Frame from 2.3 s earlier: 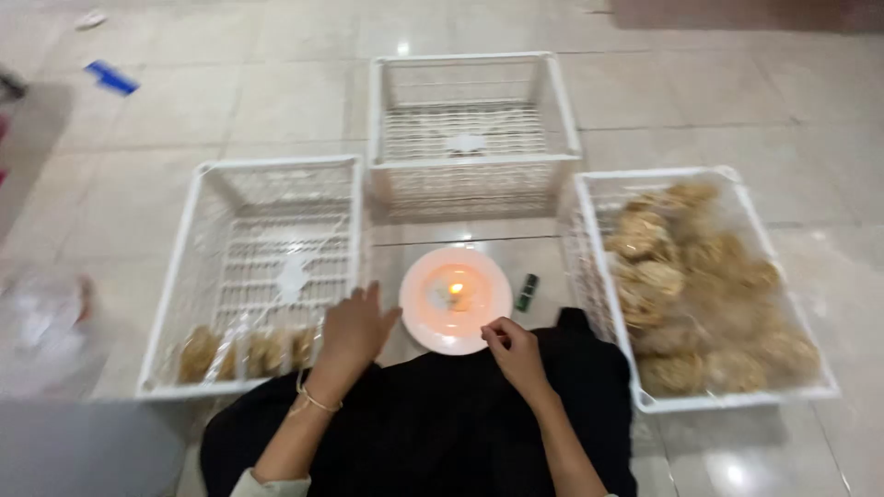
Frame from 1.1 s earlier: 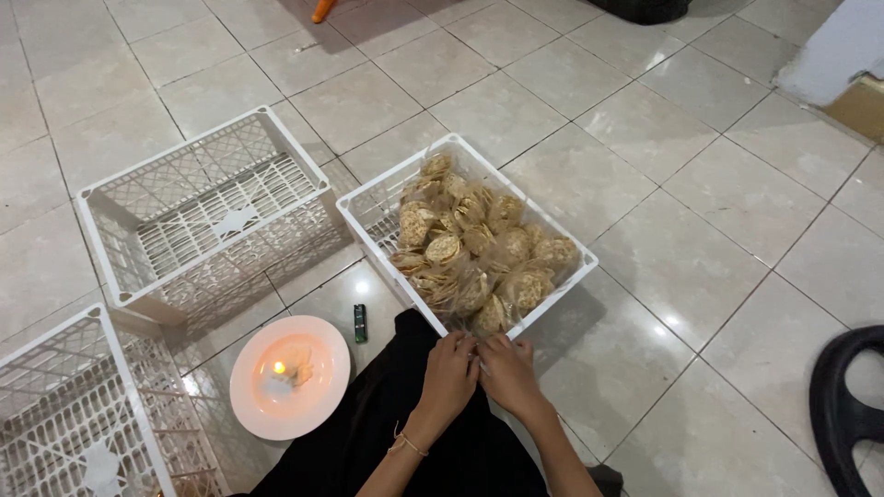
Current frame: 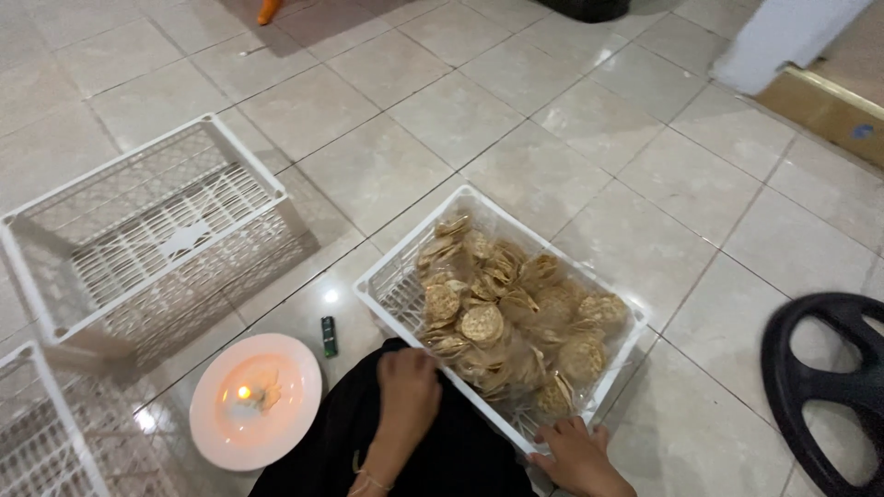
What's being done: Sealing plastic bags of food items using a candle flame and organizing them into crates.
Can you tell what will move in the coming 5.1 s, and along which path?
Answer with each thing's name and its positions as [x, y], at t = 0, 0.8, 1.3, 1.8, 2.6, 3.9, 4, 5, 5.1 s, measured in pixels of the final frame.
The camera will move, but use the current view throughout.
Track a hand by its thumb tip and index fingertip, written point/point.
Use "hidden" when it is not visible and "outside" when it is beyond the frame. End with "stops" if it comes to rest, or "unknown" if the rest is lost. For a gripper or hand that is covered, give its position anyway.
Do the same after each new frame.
clear plastic bag of round crackers: [439, 257] [447, 244] [451, 242] [458, 236] [497, 380] [411, 402] [409, 404] [451, 412] [453, 408]
left hand: [431, 385]/[434, 364] [446, 259]/[430, 235] [456, 252]/[447, 226] [446, 225]/[448, 221] [513, 338]/[508, 329] [399, 369]/[395, 361] [400, 371]/[395, 361] [424, 374]/[428, 375] [426, 372]/[431, 372]
right hand: [532, 452]/[534, 448] [480, 438]/[487, 421] unknown

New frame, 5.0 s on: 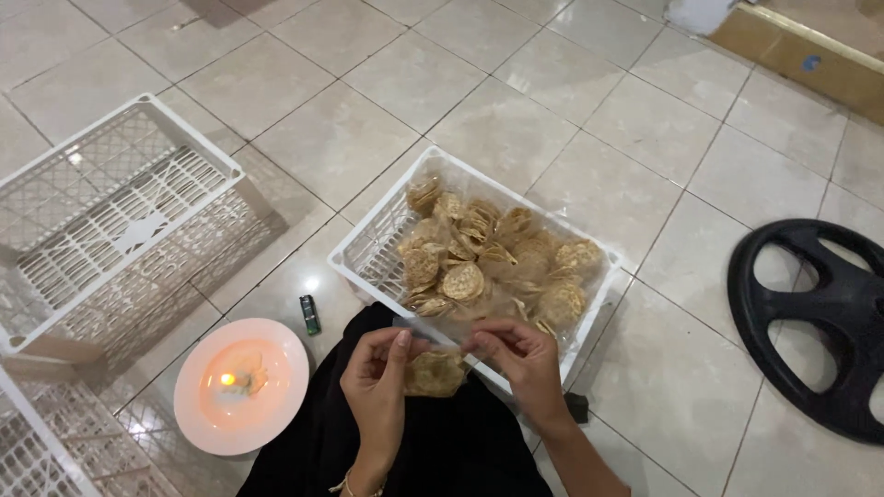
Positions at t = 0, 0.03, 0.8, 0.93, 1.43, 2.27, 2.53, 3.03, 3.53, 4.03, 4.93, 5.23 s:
clear plastic bag of round crackers: [435, 367] [436, 363] [469, 335] [468, 337] [475, 338] [475, 336] [474, 338] [468, 341] [471, 343] [466, 335] [475, 342] [468, 342]
left hand: [403, 333]/[408, 334] [405, 331]/[410, 331] [434, 313]/[437, 314] [435, 315]/[426, 300] [437, 316]/[437, 313] [445, 318]/[450, 307] [441, 314]/[447, 306] [449, 319]/[452, 311] [466, 308]/[473, 303] [458, 292]/[469, 296] [478, 305]/[471, 317] [469, 300]/[468, 319]
right hand: [475, 338]/[471, 333] [479, 333]/[475, 329] [513, 324]/[528, 296] [518, 323]/[526, 299] [520, 323]/[507, 312] [507, 323]/[506, 312] [512, 321]/[504, 314] [478, 331]/[480, 313] [476, 311]/[475, 307] [496, 308]/[491, 300] [495, 306]/[489, 297] [483, 328]/[479, 302]

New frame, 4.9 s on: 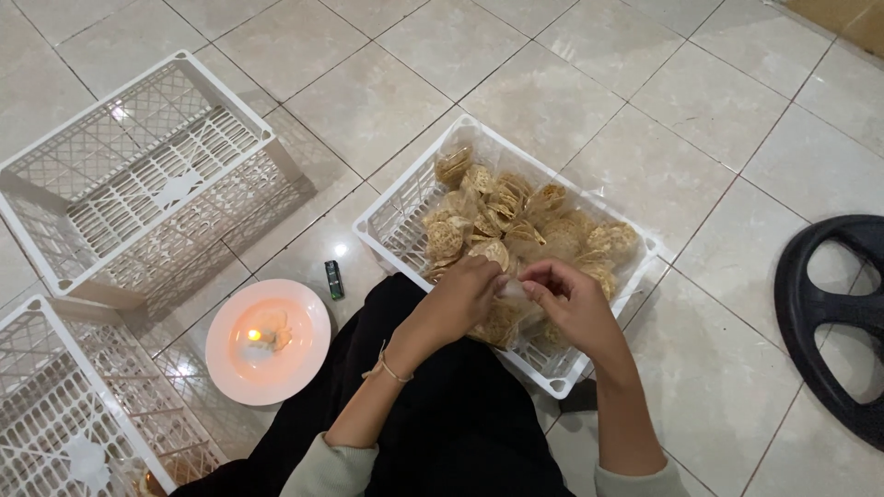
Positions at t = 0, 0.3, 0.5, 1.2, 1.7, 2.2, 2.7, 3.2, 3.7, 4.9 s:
clear plastic bag of round crackers: [499, 318] [491, 317] [488, 318] [501, 319] [495, 316] [497, 314] [503, 310] [502, 308] [487, 307] [348, 360]
left hand: [504, 280]/[497, 292] [495, 274]/[493, 294] [495, 275]/[492, 296] [512, 280]/[504, 301] [506, 276]/[498, 299] [500, 272]/[498, 284] [501, 281]/[498, 281] [500, 278]/[496, 284] [483, 274]/[484, 280] [288, 339]/[301, 340]
right hand: [522, 282]/[517, 273] [508, 304]/[506, 276] [509, 305]/[507, 279] [533, 289]/[523, 273] [520, 300]/[522, 273] [519, 287]/[518, 286] [518, 281]/[519, 269] [523, 276]/[515, 277] [506, 282]/[501, 281] [361, 309]/[359, 315]

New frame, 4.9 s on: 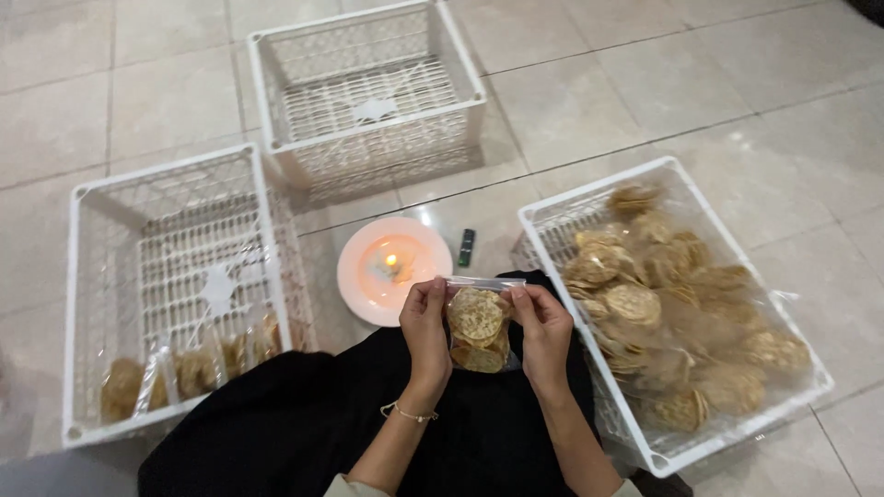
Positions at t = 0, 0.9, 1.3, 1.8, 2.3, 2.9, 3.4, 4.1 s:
clear plastic bag of round crackers: [479, 326] [408, 326] [399, 318] [389, 316] [385, 316] [382, 310] stops
left hand: [438, 280]/[446, 287] [371, 293]/[375, 296] [361, 292]/[368, 296] [354, 294]/[358, 295] [347, 295]/[351, 295] [347, 289]/[350, 290] stops
right hand: [514, 288]/[507, 293] [419, 278]/[415, 284] [414, 278]/[407, 284] [402, 276]/[397, 279] [391, 273]/[390, 277] stops

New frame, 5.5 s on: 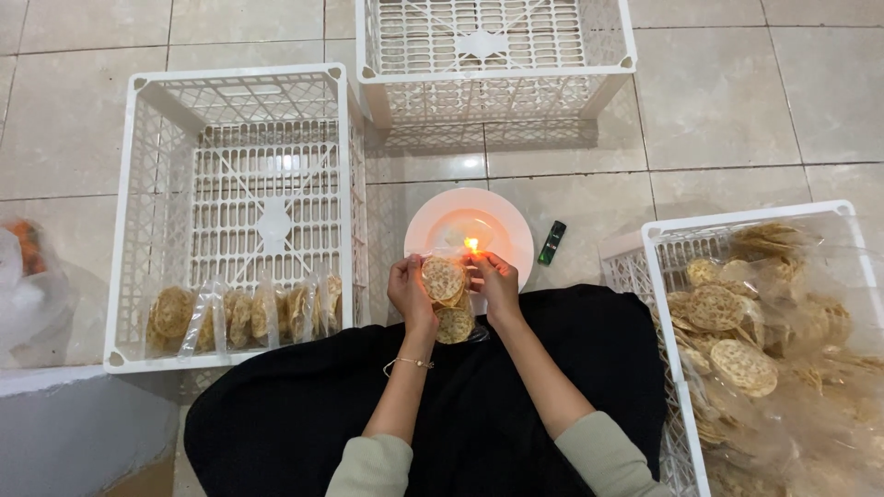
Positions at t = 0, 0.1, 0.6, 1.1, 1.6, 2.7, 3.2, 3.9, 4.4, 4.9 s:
clear plastic bag of round crackers: [447, 295] [448, 294] [455, 300] [457, 303] [460, 303] [466, 303] [467, 303] [469, 304] [462, 303] [459, 301]
left hand: [413, 260]/[417, 261] [414, 260]/[418, 261] [421, 265]/[424, 266] [423, 271]/[427, 274] [424, 273]/[431, 275] [428, 271]/[436, 272] [429, 271]/[435, 272] [435, 273]/[439, 273] [422, 273]/[427, 274] [419, 272]/[426, 274]
right hand: [470, 256]/[464, 257] [473, 256]/[468, 258] [486, 271]/[482, 270] [492, 276]/[495, 271] [496, 276]/[498, 272] [507, 274]/[507, 272] [490, 277]/[494, 276] [507, 278]/[500, 270] [546, 271]/[543, 297] [565, 274]/[556, 298]

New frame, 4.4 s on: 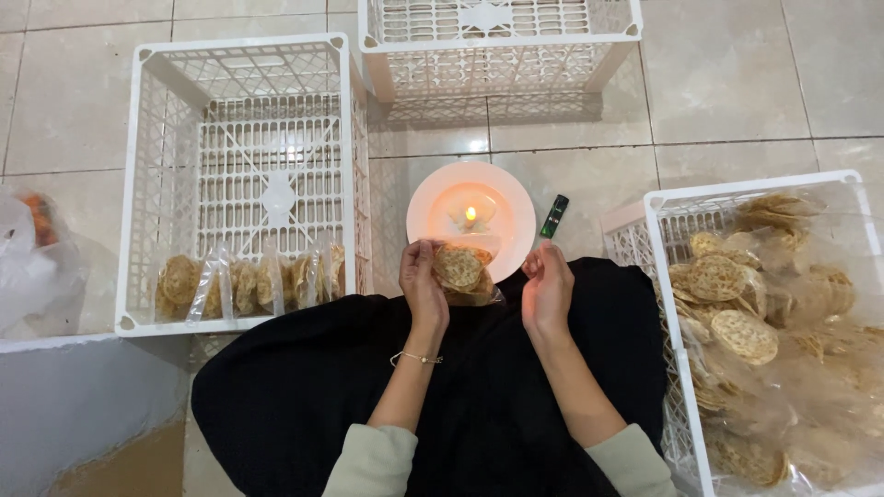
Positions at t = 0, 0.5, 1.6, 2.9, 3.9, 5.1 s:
left hand: [423, 242]/[427, 243] [420, 242]/[427, 244] [404, 239]/[410, 242] [428, 240]/[431, 242] stops
right hand: [546, 241]/[543, 266] [564, 243]/[555, 267] [518, 241]/[521, 248] [518, 242]/[518, 231] [499, 249]/[499, 243] [518, 240]/[518, 249]

